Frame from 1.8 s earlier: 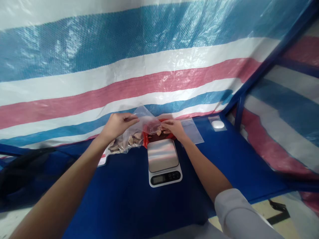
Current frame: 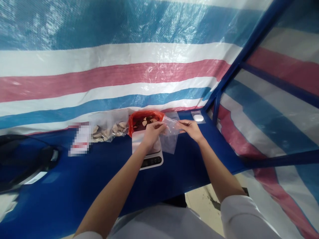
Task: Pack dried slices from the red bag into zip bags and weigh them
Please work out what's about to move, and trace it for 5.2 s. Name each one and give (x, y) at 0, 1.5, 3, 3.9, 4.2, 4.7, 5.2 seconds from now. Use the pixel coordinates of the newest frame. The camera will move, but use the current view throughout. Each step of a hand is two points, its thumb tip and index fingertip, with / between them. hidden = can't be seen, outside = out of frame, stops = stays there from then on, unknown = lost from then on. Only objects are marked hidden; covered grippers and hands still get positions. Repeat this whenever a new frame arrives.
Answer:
empty clear zip bag: (170, 134) (175, 124) stops
left hand: (169, 124)/(168, 127) (175, 135)/(175, 132) (127, 147)/(127, 141) (130, 151)/(129, 141) (130, 151)/(129, 142) (123, 145)/(126, 138) (124, 132)/(127, 124)
right hand: (176, 124)/(175, 122) (171, 122)/(167, 119) (165, 142)/(163, 137) (165, 143)/(162, 137) (165, 143)/(162, 136) (165, 139)/(162, 134) (165, 138)/(162, 135)

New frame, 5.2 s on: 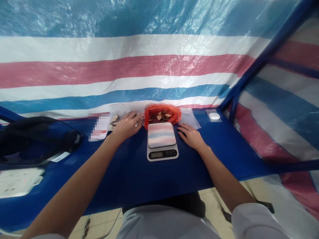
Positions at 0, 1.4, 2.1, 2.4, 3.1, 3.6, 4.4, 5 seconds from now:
clear zip bag with dried slices: (136, 116) (143, 115) (157, 132) (155, 131) (152, 130) (152, 129) (154, 130) (155, 129)
left hand: (141, 122)/(143, 116) (143, 119)/(141, 120) (148, 132)/(147, 131) (141, 128)/(138, 123) (158, 115)/(156, 126) (160, 117)/(159, 120) (161, 119)/(158, 123) (156, 120)/(153, 124)
right hand: (179, 132)/(176, 129) (173, 131)/(167, 126) (166, 126)/(166, 125) (163, 124)/(164, 123) (157, 121)/(155, 118) (158, 120)/(156, 119) (159, 122)/(159, 124) (163, 120)/(163, 121)

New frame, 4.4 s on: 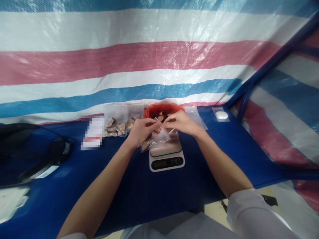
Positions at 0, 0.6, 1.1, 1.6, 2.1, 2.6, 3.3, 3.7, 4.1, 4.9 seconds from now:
clear zip bag with dried slices: (157, 135) (158, 135) (156, 137) (159, 135) (159, 130) (158, 128) (157, 129) (157, 130) (159, 127) (158, 118)
left hand: (165, 124)/(162, 128) (159, 125)/(155, 129) (158, 124)/(155, 131) (150, 127)/(148, 129) (166, 133)/(160, 115) (162, 128)/(160, 116) stops
right hand: (162, 127)/(163, 129) (167, 123)/(167, 125) (161, 128)/(161, 130) (166, 126)/(166, 127) (165, 124)/(165, 127) (164, 123)/(164, 125) (157, 126)/(159, 130) (157, 126)/(159, 131) (156, 125)/(154, 124) (169, 115)/(168, 114)

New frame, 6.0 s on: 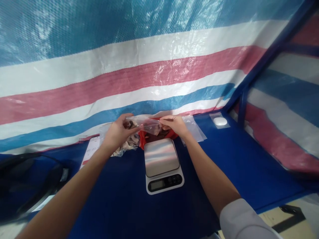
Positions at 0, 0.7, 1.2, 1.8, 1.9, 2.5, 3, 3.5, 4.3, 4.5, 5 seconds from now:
clear zip bag with dried slices: (146, 125) (146, 125) (149, 123) (149, 119) (150, 121) (149, 122) (149, 121) (146, 120) (140, 119) (139, 120) (143, 120)
left hand: (141, 127)/(133, 116) (139, 121)/(138, 123) (137, 123)/(136, 125) (141, 115)/(139, 117) (140, 116)/(139, 118) (142, 116)/(139, 118) (140, 117)/(137, 119) (135, 117)/(135, 119) (126, 115)/(128, 119) (125, 115)/(127, 119) (131, 118)/(131, 121)

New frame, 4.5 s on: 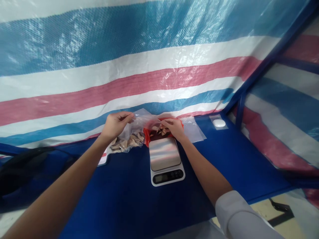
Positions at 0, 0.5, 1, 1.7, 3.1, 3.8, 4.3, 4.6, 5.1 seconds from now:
clear zip bag with dried slices: (146, 120) (149, 120) (150, 122) (159, 136) (190, 143) (194, 129) stops
left hand: (134, 115)/(135, 118) (140, 118)/(139, 121) (141, 120)/(140, 123) (150, 132)/(151, 133) (187, 136)/(184, 137) (198, 145)/(197, 141) (198, 144)/(195, 142) stops
right hand: (161, 121)/(160, 123) (160, 123)/(160, 126) (161, 123)/(162, 126) (169, 130)/(169, 128) (196, 130)/(194, 128) (192, 117)/(193, 118) (195, 119)/(193, 116) (187, 129)/(182, 125) (187, 128)/(182, 125)

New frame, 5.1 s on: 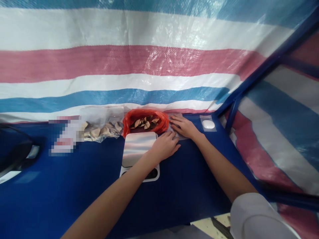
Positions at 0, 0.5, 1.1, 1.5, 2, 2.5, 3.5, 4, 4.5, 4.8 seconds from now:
clear zip bag with dried slices: (93, 127) (93, 127) (93, 127) (93, 127) (93, 127) (93, 127) (93, 127) (94, 126) (97, 128) (120, 142)
left hand: (180, 145)/(178, 139) (146, 146)/(149, 139) (118, 155)/(121, 143) (120, 156)/(121, 142) unknown
right hand: (173, 125)/(169, 122) (172, 141)/(168, 135) (167, 148)/(165, 139) (167, 149)/(165, 139) (166, 149)/(165, 139) (166, 149)/(165, 139) (165, 146)/(163, 139) (165, 146)/(163, 139) (154, 146)/(150, 138) (141, 140)/(140, 128)

